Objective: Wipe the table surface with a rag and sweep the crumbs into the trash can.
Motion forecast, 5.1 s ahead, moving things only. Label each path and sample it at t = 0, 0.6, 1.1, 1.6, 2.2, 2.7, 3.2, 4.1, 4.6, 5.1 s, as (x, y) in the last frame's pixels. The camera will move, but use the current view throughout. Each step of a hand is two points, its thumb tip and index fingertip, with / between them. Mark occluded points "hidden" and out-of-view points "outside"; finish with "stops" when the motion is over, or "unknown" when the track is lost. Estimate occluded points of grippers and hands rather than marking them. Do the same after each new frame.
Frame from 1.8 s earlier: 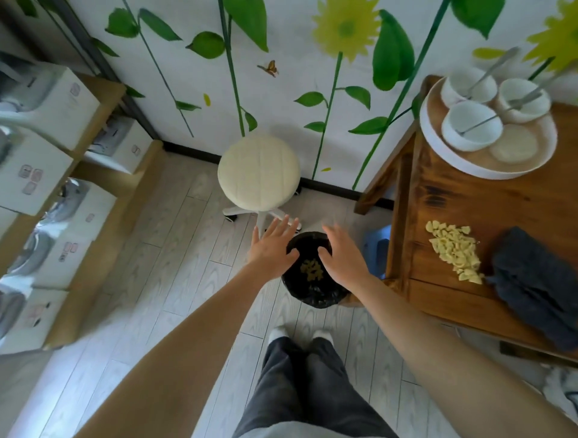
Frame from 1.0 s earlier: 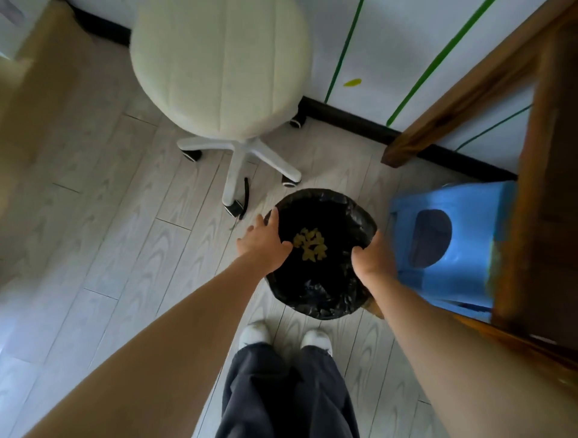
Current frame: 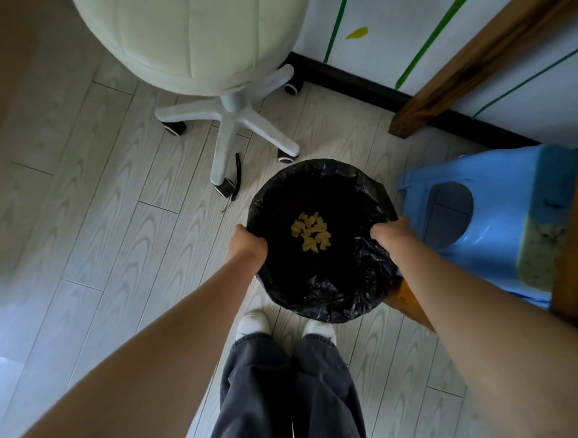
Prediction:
black-lined trash can: (322, 240) (371, 215) (515, 242) outside outside outside outside (569, 175) outside (575, 173)
left hand: (256, 238)/(249, 235) (225, 197)/(215, 186) (213, 187)/(205, 156) (287, 189)/(298, 124) (325, 149)/(318, 58) (341, 92)/(329, 35) (363, 36)/outside (364, 82)/(350, 27) (366, 86)/(390, 6) (374, 74)/(361, 24)
right hand: (377, 232)/(401, 221) (496, 169)/(539, 153) outside unknown

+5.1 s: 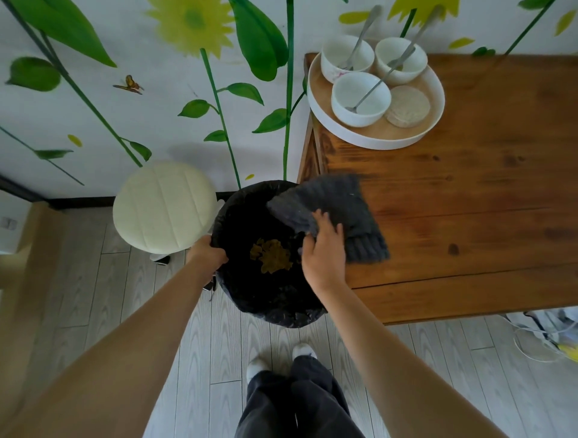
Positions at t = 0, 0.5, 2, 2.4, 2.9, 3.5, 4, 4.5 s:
black-lined trash can: (274, 254) (276, 255) (274, 278) (262, 297) (259, 305) (257, 312) stops
dark gray rag: (332, 217) (278, 241) (266, 231) (255, 272) (255, 293) (251, 311) (249, 325) (254, 343)
pile of yellow crumbs: (272, 256) (259, 256) (262, 275) (252, 298) hidden hidden hidden (258, 305)
left hand: (222, 261)/(221, 246) (222, 261)/(221, 246) (213, 282)/(214, 266) (212, 318)/(204, 308) (218, 327)/(213, 319) (215, 319)/(206, 325) (245, 330)/(243, 324) (243, 346)/(242, 332)
right hand: (308, 230)/(313, 208) (287, 243)/(285, 231) (275, 230)/(269, 217) (251, 271)/(251, 260) (252, 292)/(255, 287) (258, 302)/(251, 304) (260, 314)/(264, 307) (249, 316)/(252, 314)

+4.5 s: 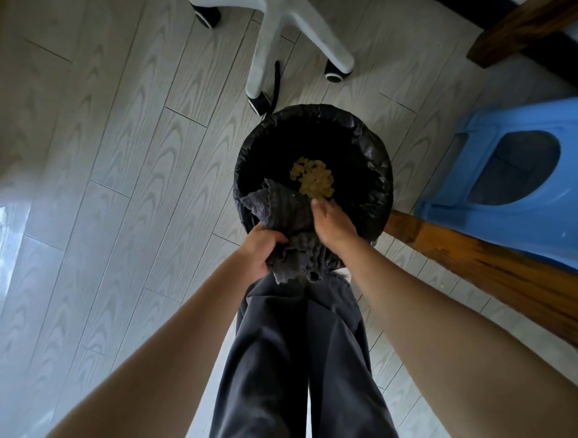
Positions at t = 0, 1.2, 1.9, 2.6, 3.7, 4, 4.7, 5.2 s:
dark gray rag: (292, 230) (297, 227) (292, 215) (296, 196) hidden hidden hidden hidden
left hand: (285, 244)/(292, 219) (284, 234)/(293, 214) (276, 234)/(284, 216) (274, 240)/(251, 205) unknown
right hand: (313, 199)/(314, 195) (328, 197)/(333, 191) (320, 212)/(326, 193) (329, 201)/(335, 184) unknown

